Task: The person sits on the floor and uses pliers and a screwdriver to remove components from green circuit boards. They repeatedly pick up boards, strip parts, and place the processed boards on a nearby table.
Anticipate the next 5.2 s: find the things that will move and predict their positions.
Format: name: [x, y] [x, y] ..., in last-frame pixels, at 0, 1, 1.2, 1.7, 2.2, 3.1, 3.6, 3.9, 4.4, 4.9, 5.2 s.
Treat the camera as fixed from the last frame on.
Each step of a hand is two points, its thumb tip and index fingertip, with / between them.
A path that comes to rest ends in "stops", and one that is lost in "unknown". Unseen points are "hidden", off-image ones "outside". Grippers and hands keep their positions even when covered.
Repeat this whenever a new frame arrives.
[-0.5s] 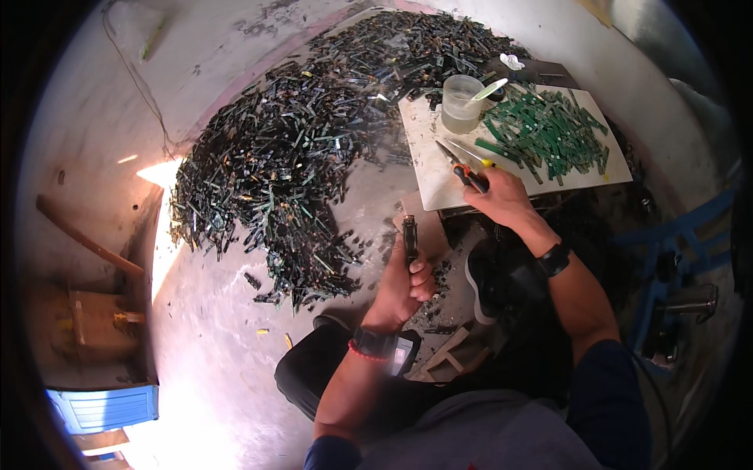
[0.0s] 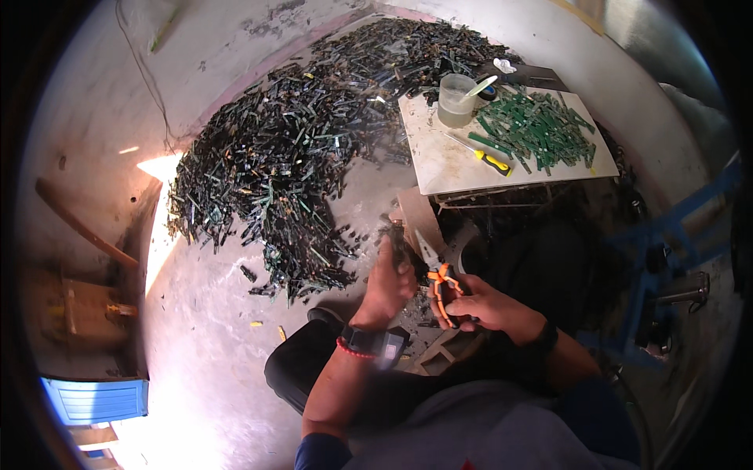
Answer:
orange-handled needle-nose pliers: [440, 274] [425, 302] [428, 302] [430, 311] [427, 321] [440, 323] [466, 293] [460, 326] [468, 303] [454, 350] [452, 353]
narrow dark circuit board: [397, 243] [391, 273] [390, 272] [395, 286] [395, 293] [406, 309] [421, 302] [427, 297] [427, 302] [408, 323] [410, 327]
left hand: [382, 237]/[399, 269] [400, 286]/[401, 285] [398, 284]/[401, 286] [390, 284]/[401, 314] [405, 307]/[404, 310] [395, 310]/[414, 334] [410, 299]/[421, 337] [414, 297]/[439, 326] [412, 303]/[434, 335] [400, 323]/[415, 353] [399, 325]/[416, 355]
right hand: [455, 310]/[431, 295] [444, 324]/[421, 321] [450, 322]/[424, 322] [444, 329]/[431, 332] [437, 331]/[427, 344] [448, 343]/[446, 342] [477, 298]/[471, 284] [473, 336]/[456, 341] [477, 319]/[468, 310] [471, 361]/[455, 366] [465, 365]/[448, 374]

